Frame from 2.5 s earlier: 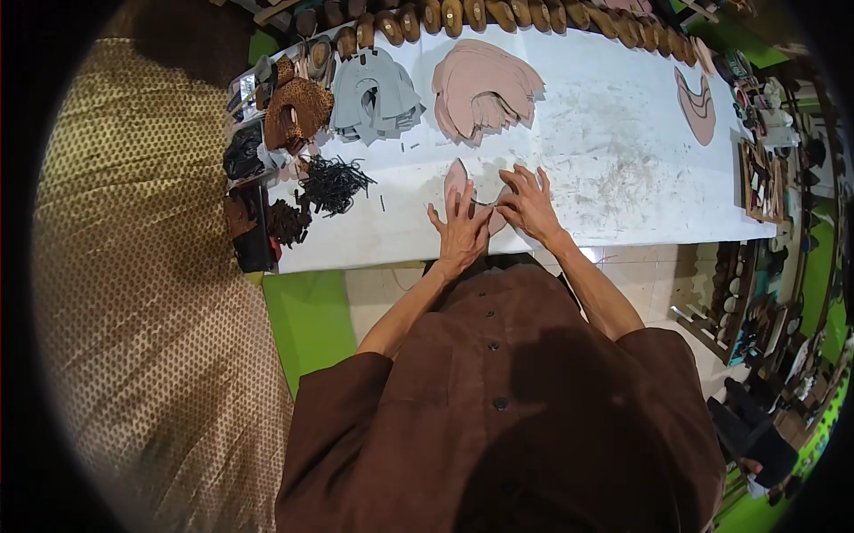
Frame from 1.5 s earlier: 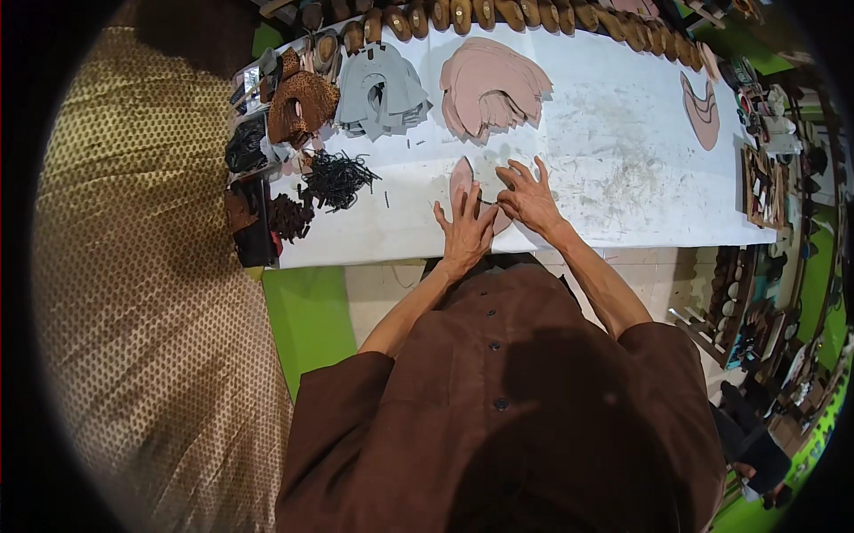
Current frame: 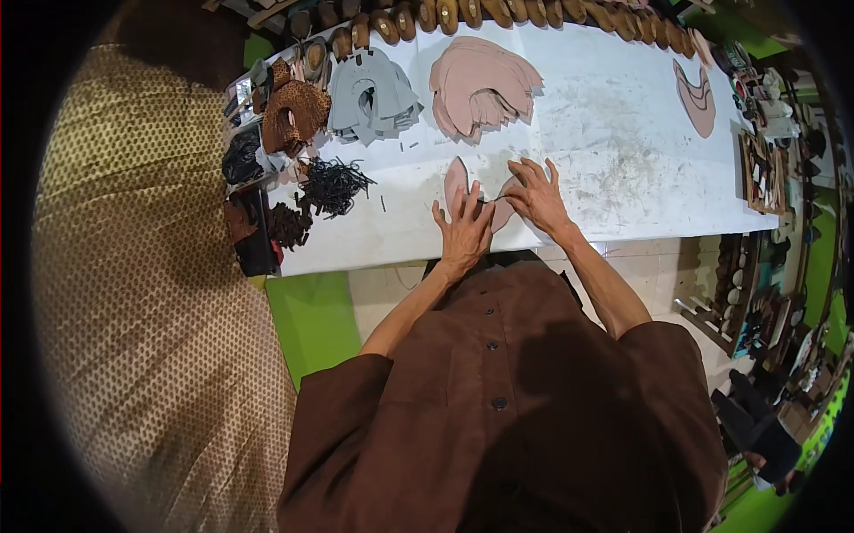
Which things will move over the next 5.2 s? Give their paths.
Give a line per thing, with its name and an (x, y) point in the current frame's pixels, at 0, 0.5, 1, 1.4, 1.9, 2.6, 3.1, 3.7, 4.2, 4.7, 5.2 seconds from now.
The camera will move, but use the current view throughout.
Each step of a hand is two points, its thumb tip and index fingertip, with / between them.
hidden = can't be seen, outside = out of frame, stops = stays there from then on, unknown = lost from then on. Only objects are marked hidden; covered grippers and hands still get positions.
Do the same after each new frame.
left hand: (488, 226)/(493, 206) (485, 224)/(494, 203) (486, 225)/(495, 203) (486, 225)/(498, 200) (491, 226)/(498, 200) (488, 227)/(499, 198) (488, 226)/(501, 194) (491, 225)/(505, 190) stops
right hand: (509, 202)/(509, 196) (509, 197)/(510, 195) (505, 192)/(512, 191) (507, 191)/(511, 191) (505, 190)/(514, 190) (515, 186)/(513, 174) (510, 183)/(512, 179) (511, 183)/(516, 181) (511, 183)/(515, 182) (525, 184)/(524, 176) (519, 189)/(512, 180)

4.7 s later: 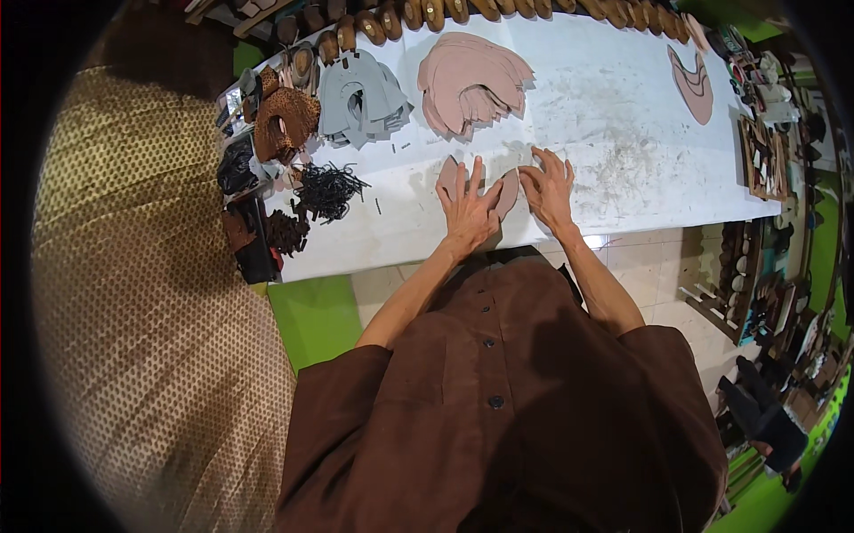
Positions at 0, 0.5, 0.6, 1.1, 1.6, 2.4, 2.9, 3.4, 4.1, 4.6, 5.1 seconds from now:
small thin black strip: (406, 145) (406, 145) (406, 145) (406, 145) (405, 147) hidden hidden (505, 177) (502, 178) hidden hidden
left hand: (490, 214)/(500, 183) (489, 212)/(501, 182) (491, 212)/(501, 182) (479, 206)/(480, 178) (409, 161)/(402, 155) (450, 170)/(449, 165) (492, 189)/(491, 182) (500, 196)/(501, 185) (503, 197)/(505, 182) stops
right hand: (521, 179)/(519, 172) (515, 185)/(508, 176) (515, 186)/(508, 176) (525, 172)/(524, 154) (537, 166)/(540, 149) (493, 183)/(493, 174) (501, 191)/(501, 183) (518, 178)/(519, 175) (517, 173)/(520, 176) (519, 171)/(520, 172) (518, 174)/(517, 169)

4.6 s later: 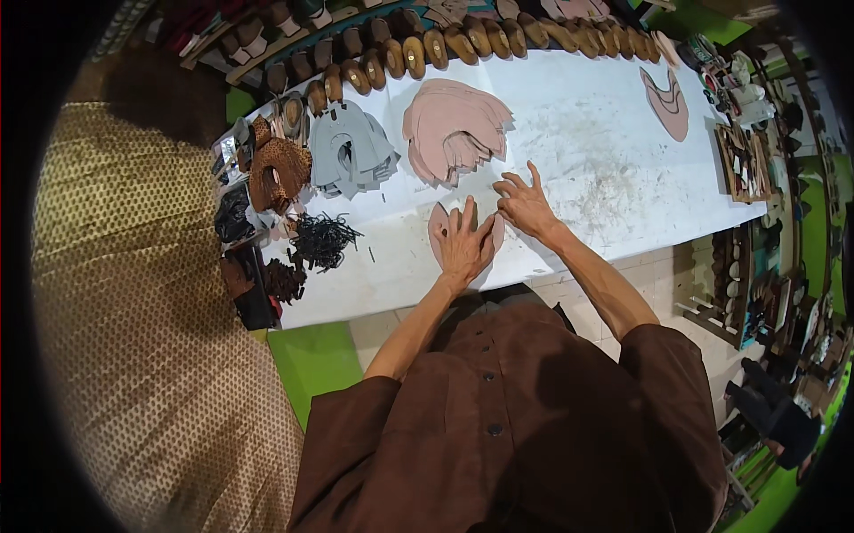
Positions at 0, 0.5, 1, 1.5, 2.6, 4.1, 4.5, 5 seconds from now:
left hand: (488, 241)/(492, 218) (488, 238)/(493, 217) (488, 240)/(494, 217) (487, 237)/(485, 207) (459, 270)/(473, 244) (458, 266)/(471, 240) (439, 246)/(416, 226) (435, 230)/(429, 225)
right hand: (504, 210)/(505, 211) (504, 213)/(503, 209) (502, 211)/(508, 206) (506, 213)/(507, 194) (486, 257)/(478, 236) (487, 244)/(485, 231) (503, 243)/(517, 230) (490, 242)/(503, 240)

